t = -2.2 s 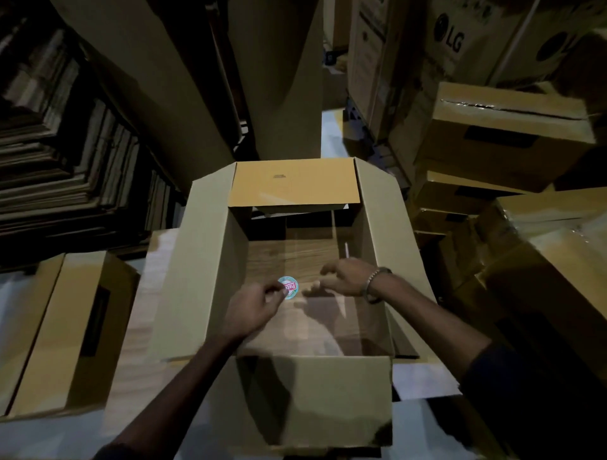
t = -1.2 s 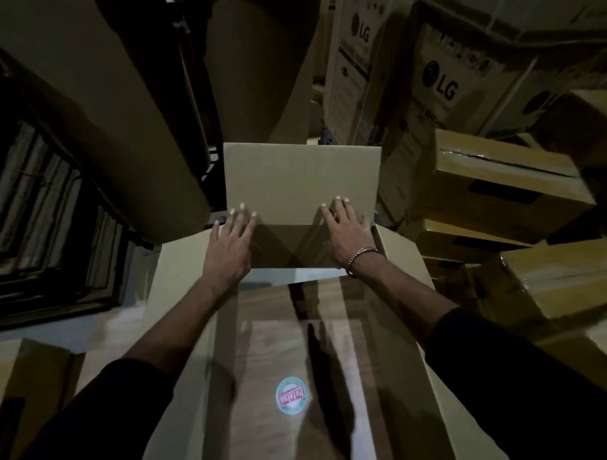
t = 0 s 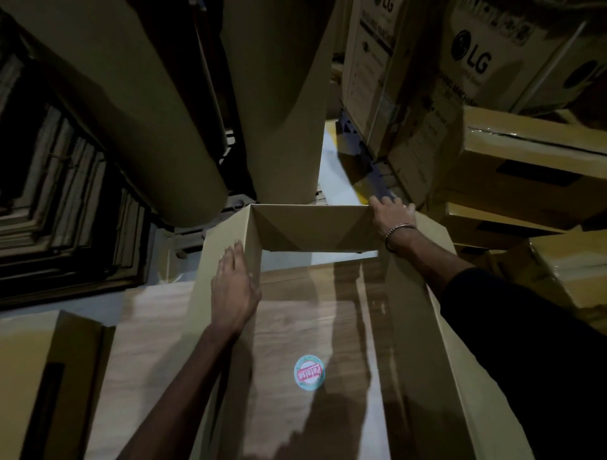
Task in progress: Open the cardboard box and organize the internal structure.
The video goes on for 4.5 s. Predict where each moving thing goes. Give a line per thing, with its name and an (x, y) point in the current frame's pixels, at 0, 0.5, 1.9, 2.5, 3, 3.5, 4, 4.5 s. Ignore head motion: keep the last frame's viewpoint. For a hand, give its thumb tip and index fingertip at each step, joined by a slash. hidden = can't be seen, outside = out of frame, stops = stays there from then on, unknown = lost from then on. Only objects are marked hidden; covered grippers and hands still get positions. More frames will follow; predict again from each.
yellow Crompton cardboard box: (322, 332) (332, 376) outside outside outside outside outside outside
left hand: (250, 279)/(236, 244) (236, 430)/(209, 386) outside outside outside outside outside outside/(161, 420)
right hand: (380, 215)/(375, 205) (372, 381)/(385, 338) (350, 371)/(360, 346) outside/(336, 444) outside outside outside outside

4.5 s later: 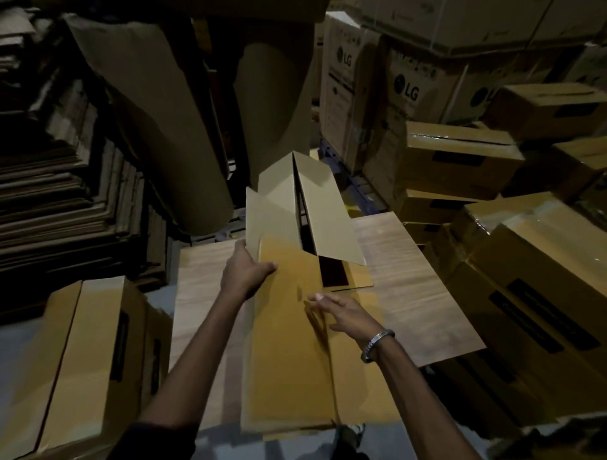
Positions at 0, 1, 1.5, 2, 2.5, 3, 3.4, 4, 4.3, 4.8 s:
yellow Crompton cardboard box: (303, 289) (302, 269) (302, 272) (304, 246) (303, 244) (311, 257) (310, 257) (274, 244) (267, 266) (322, 302)
left hand: (277, 260)/(249, 244) (266, 212)/(259, 226) (258, 222)/(262, 238) (262, 183)/(258, 181) (325, 193)/(315, 189) (266, 262)/(228, 264) (271, 283)/(258, 286) (264, 238)/(258, 218) (334, 292)/(331, 284) (417, 318)/(410, 306)
right hand: (317, 293)/(308, 296) (336, 236)/(339, 231) (341, 234)/(343, 231) (330, 206)/(332, 201) (314, 177)/(320, 189) (333, 182)/(341, 189) (329, 187)/(336, 183) (299, 174)/(302, 171) (321, 189)/(330, 183) (386, 223)/(378, 235)

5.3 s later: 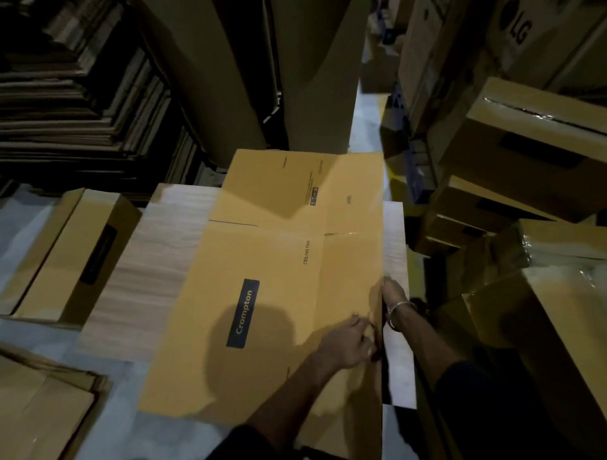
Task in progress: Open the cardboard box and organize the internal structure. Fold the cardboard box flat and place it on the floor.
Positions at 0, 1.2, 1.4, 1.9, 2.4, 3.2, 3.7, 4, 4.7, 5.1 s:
yellow Crompton cardboard box: (285, 289) (283, 279) (280, 278) (249, 297) (144, 379) outside outside outside outside outside
left hand: (367, 339)/(360, 317) (214, 274)/(189, 278) (203, 268)/(187, 277) (149, 287)/(152, 300) outside outside outside outside outside outside
right hand: (383, 277)/(377, 285) (358, 283)/(379, 290) (357, 284)/(373, 289) (328, 276)/(343, 270) (215, 305)/(227, 290) outside outside outside outside outside

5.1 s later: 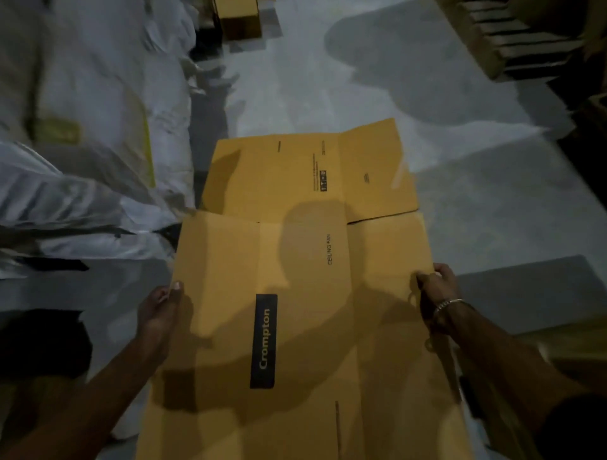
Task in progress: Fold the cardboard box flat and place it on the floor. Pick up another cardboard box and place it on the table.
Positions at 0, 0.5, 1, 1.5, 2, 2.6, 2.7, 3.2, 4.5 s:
yellow Crompton cardboard box: (303, 289) (298, 306) (298, 281) stops
yellow cardboard box with slit tape: (569, 351) (569, 351) (569, 351) (569, 351) (569, 351) outside outside outside hidden
left hand: (183, 285)/(185, 301) (231, 335)/(212, 319) (253, 346)/(239, 323) outside outside outside outside outside unknown
right hand: (417, 280)/(420, 274) (374, 312)/(384, 299) (392, 335)/(398, 323) unknown

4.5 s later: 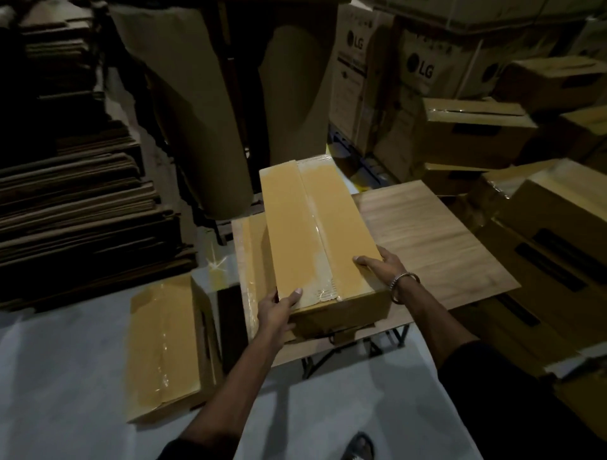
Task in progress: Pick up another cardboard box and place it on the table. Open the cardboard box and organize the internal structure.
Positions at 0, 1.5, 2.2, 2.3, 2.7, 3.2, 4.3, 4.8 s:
yellow cardboard box with slit tape: (318, 242) (343, 247) (337, 239) (339, 241) (329, 247) (326, 243) (326, 246) (325, 254)
left hand: (304, 290)/(284, 288) (323, 241)/(321, 259) (357, 226)/(348, 246) (357, 233)/(355, 248) (341, 247)/(345, 260) (389, 247)/(326, 253) (314, 285)/(293, 286) (334, 278)/(309, 286)
right hand: (355, 260)/(363, 252) (381, 207)/(393, 200) (412, 203)/(410, 203) (411, 210)/(409, 206) (402, 231)/(406, 209) (372, 258)/(392, 225) (433, 211)/(419, 222) (393, 242)/(397, 237)

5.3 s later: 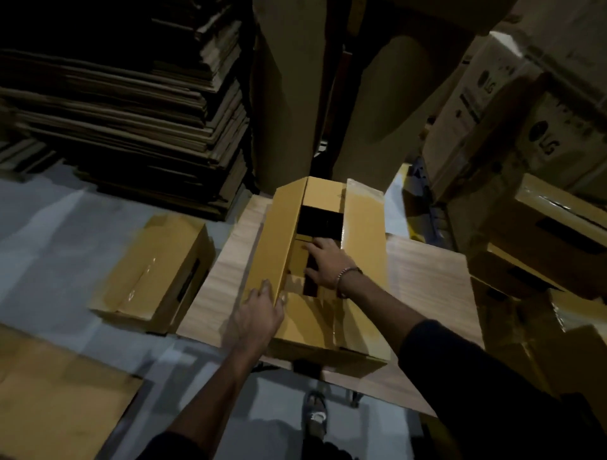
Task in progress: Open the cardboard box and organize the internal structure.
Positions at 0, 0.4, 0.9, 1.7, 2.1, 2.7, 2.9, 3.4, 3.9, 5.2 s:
yellow cardboard box with slit tape: (318, 270) (320, 273) (325, 270) (326, 263) (338, 266) (338, 265) (336, 261) (338, 265) (339, 268) (336, 300)
left hand: (283, 293)/(267, 279) (282, 289)/(268, 286) (284, 291)/(267, 292) (350, 297)/(352, 284) (406, 328)/(417, 296) (377, 264)/(408, 252) (380, 263)/(395, 261) (382, 232)/(396, 227) (376, 247)/(387, 232) (307, 375)/(299, 338)
right hand: (305, 272)/(300, 244) (286, 254)/(274, 254) (306, 208)/(295, 200) (349, 249)/(375, 238) (430, 271)/(434, 281) (385, 319)/(406, 324) (390, 328)/(393, 331) (384, 262)/(395, 254) (379, 271)/(395, 244) (339, 383)/(343, 351)

